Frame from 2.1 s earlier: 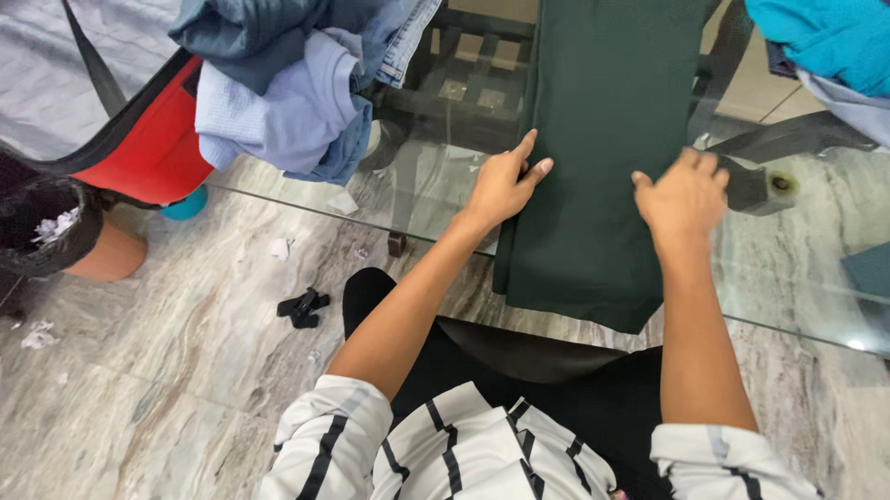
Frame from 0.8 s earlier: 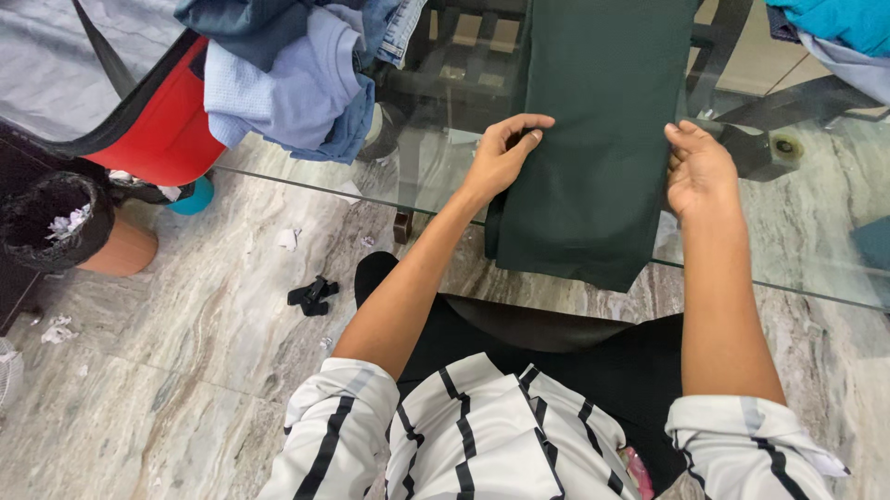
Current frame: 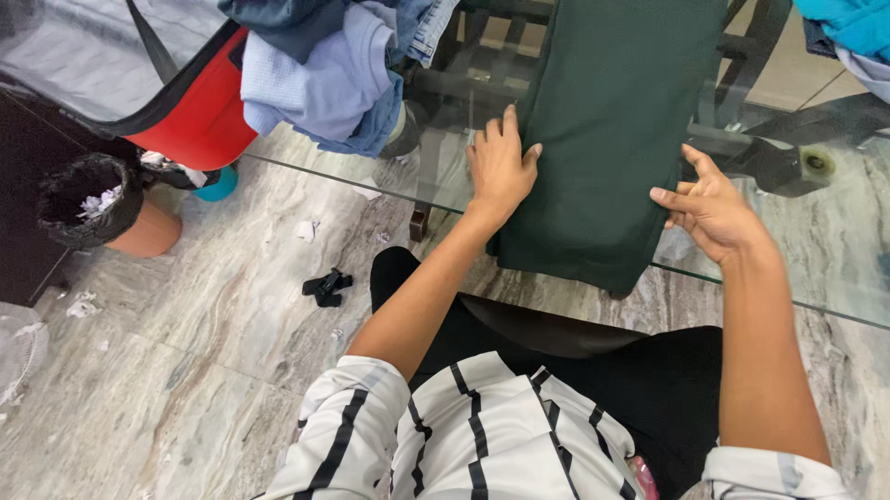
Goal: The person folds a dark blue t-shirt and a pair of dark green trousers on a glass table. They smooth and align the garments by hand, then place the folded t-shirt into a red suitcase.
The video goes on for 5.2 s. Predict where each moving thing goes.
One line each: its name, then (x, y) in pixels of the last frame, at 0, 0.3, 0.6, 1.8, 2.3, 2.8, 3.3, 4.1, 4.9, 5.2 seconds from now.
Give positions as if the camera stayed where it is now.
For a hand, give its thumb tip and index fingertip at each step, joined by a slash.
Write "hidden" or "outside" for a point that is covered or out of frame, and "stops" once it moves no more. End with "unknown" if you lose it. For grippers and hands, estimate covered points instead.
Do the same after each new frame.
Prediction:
dark green trousers: (612, 132) (616, 136) (613, 138) (607, 136) (613, 140) (615, 137) (619, 126) (618, 117) (629, 96) (633, 110)
left hand: (533, 148)/(510, 110) (547, 146)/(524, 151) (549, 155)/(526, 154) (519, 167)/(552, 165) (500, 251)/(551, 207) (543, 190)/(544, 182) (547, 127)/(534, 125) (565, 177)/(577, 167) (542, 223)/(553, 194) (560, 164)/(523, 176)
right hand: (654, 189)/(682, 149) (654, 175)/(648, 158) (648, 174)/(638, 168) (620, 259)/(589, 221) (626, 254)/(624, 222) (645, 226)/(631, 209) (639, 174)/(658, 165) (573, 228)/(576, 185) (666, 224)/(656, 204) (676, 164)/(685, 157)

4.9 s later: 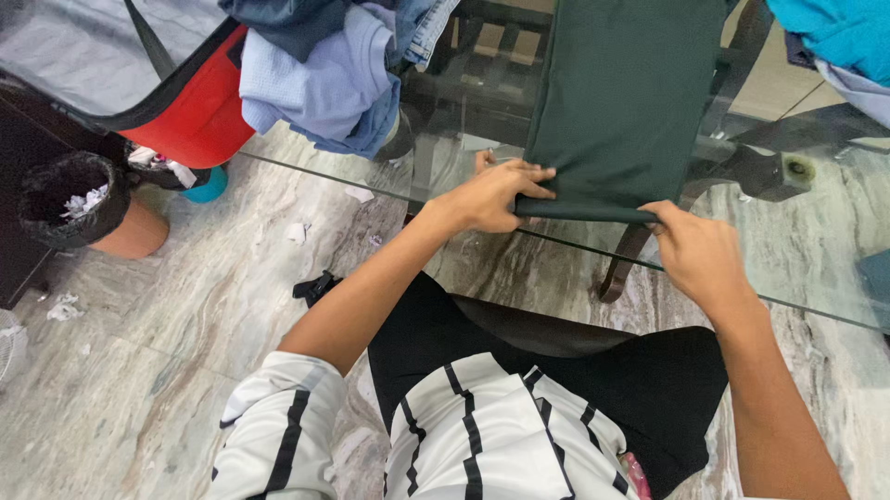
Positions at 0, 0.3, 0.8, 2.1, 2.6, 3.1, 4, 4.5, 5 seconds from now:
dark green trousers: (620, 103) (624, 117) (633, 101) (610, 121) (616, 131) (604, 144) (611, 146) stops
left hand: (538, 225)/(548, 198) (555, 168)/(518, 180) (594, 147)/(607, 118) (570, 140)/(552, 105) (571, 168)/(548, 136) (571, 118)/(564, 87) (580, 111)/(570, 79) (579, 114)/(570, 85) (583, 93)/(575, 66)
right hand: (658, 226)/(648, 206) (666, 168)/(675, 161) (610, 153)/(617, 145) (613, 146)/(647, 117) (640, 154)/(682, 116) (645, 117)/(679, 90) (590, 114)/(598, 84) (597, 76)/(603, 48) (607, 107)/(623, 81)

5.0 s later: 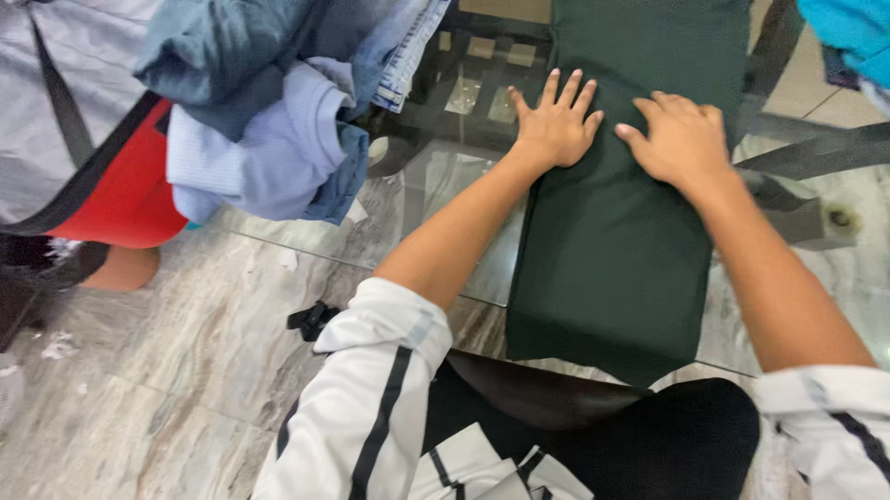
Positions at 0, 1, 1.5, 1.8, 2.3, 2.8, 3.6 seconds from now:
dark green trousers: (626, 174) (637, 198) (630, 221) (645, 205) (645, 197) (646, 197) (656, 199)
left hand: (596, 115)/(588, 82) (543, 239)/(566, 229) (540, 261)/(612, 264) (567, 264)/(560, 262) (587, 199)/(601, 176) (618, 220)/(619, 174) (583, 252)/(594, 225)
right hand: (623, 131)/(642, 100) (654, 222)/(661, 202) (693, 313)/(654, 282) (720, 277)/(730, 275) (638, 251)/(650, 222) (637, 273)/(675, 219) (717, 248)/(717, 246)

